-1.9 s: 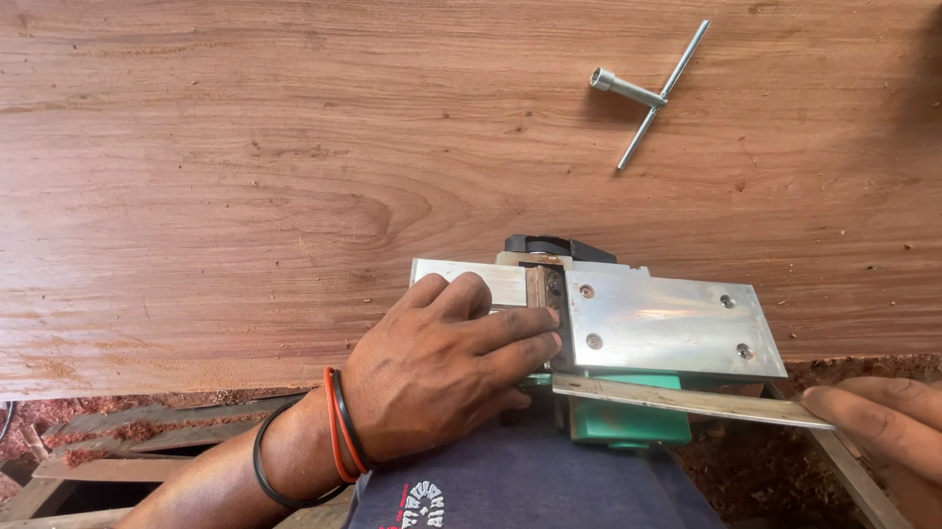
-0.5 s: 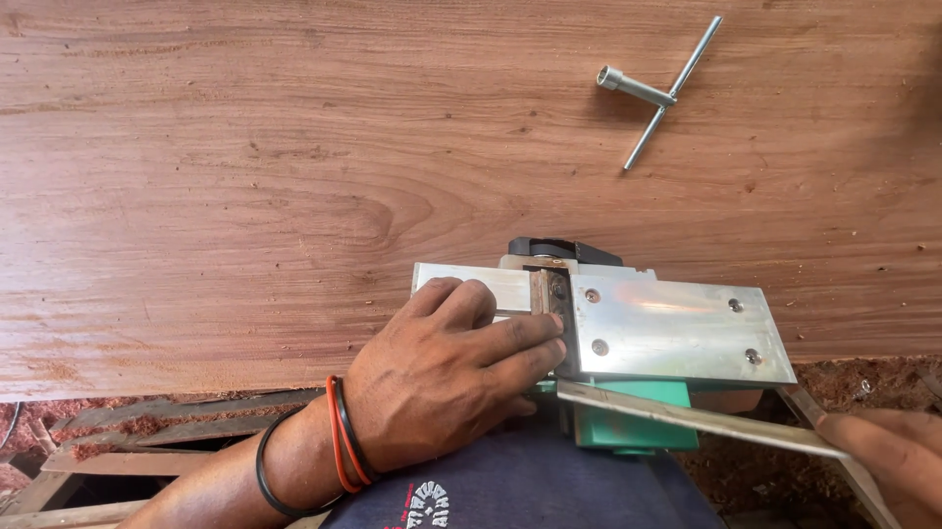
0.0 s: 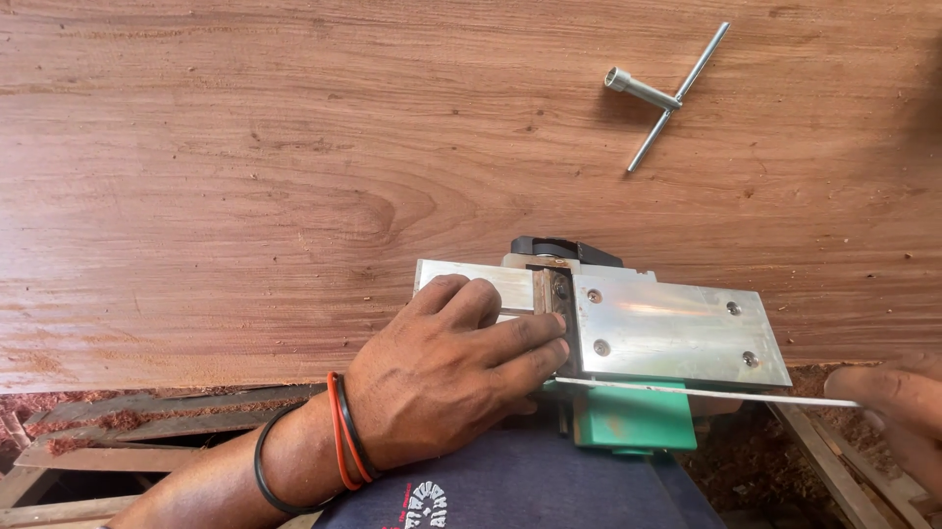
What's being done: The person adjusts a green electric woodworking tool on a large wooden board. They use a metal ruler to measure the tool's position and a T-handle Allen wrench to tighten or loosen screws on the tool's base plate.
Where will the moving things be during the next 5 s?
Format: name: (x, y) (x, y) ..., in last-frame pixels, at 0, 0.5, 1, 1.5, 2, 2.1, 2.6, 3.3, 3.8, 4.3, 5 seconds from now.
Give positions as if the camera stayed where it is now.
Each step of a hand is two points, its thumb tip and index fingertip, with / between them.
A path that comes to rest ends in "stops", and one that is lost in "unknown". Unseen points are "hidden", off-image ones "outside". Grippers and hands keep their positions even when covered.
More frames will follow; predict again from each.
steel ruler: hidden (708, 405) (705, 424) (712, 395) (707, 399) (706, 400) (701, 399) (690, 232) (584, 236) (561, 237) (552, 219)
green electric planer: (603, 344) (605, 344) (612, 345) (609, 340) (606, 342) (607, 341) (608, 342) (605, 373) (620, 376) (606, 373) (599, 359)
left hand: (527, 412)/(561, 354) (528, 409)/(562, 349) (532, 414)/(566, 351) (531, 412)/(565, 352) (531, 404)/(563, 350) (531, 408)/(564, 351) (533, 413)/(566, 353) (525, 423)/(565, 371) (537, 414)/(574, 340) (539, 404)/(549, 376) (503, 387)/(543, 367)

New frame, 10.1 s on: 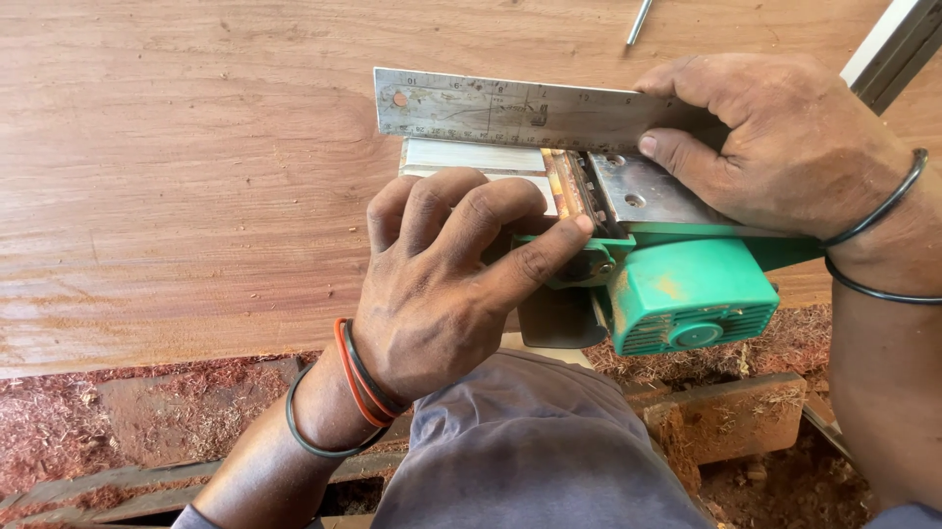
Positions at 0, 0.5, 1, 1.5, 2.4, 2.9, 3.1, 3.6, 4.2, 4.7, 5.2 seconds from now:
left hand: (522, 274)/(585, 223) (524, 271)/(585, 223) (529, 278)/(582, 229) (524, 273)/(582, 223) (529, 266)/(579, 225) (521, 274)/(567, 232) (519, 279)/(572, 229) (512, 273)/(576, 225) (512, 276)/(574, 226) (513, 276)/(576, 223) (509, 281)/(573, 231)

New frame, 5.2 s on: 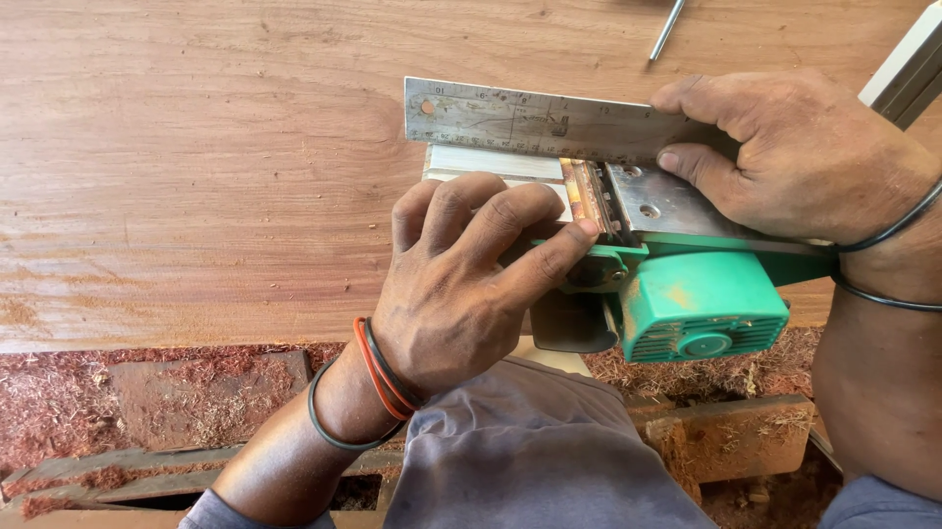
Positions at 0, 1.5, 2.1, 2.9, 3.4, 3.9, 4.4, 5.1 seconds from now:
steel ruler: (571, 125) (805, 62) (755, 194) (751, 205) (768, 196) (772, 219) (762, 178) (743, 199)
green electric planer: (634, 245) (665, 243) (659, 226) stops
left hand: (527, 277)/(593, 232) (537, 267)/(579, 242) (551, 293)/(587, 237) (549, 293)/(589, 237) (550, 289)/(593, 235) (546, 295)/(590, 232) stops
right hand: (670, 158)/(662, 103) (916, 104)/(896, 42) (910, 206)/(880, 150) (908, 211)/(864, 164) (920, 205)/(889, 154) (921, 219)/(881, 171) (906, 197)/(880, 138) (877, 208)/(849, 161)

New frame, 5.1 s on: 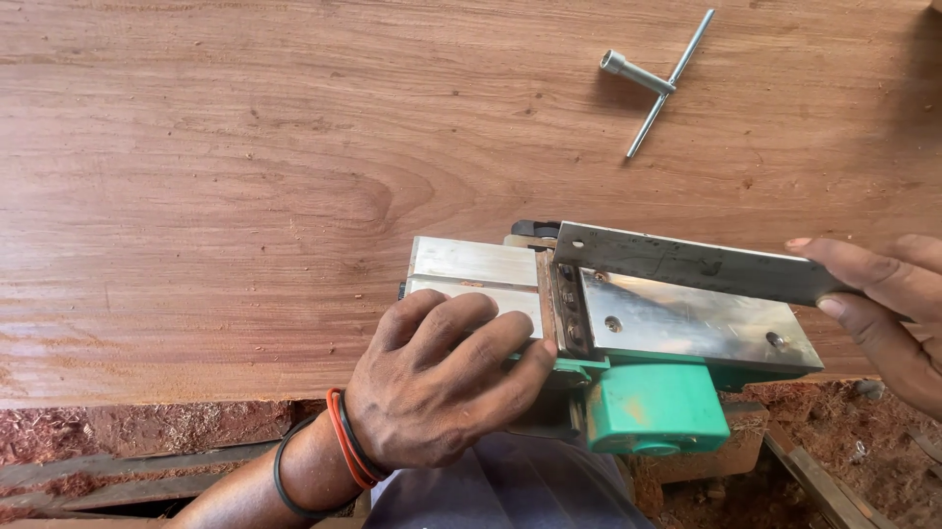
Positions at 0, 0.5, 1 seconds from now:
steel ruler: (706, 266) (737, 207) (543, 208)
green electric planer: (612, 344) (609, 341) (592, 346)
right hand: (822, 294)/(803, 246) (841, 262)/(828, 216) (642, 250)/(650, 212)

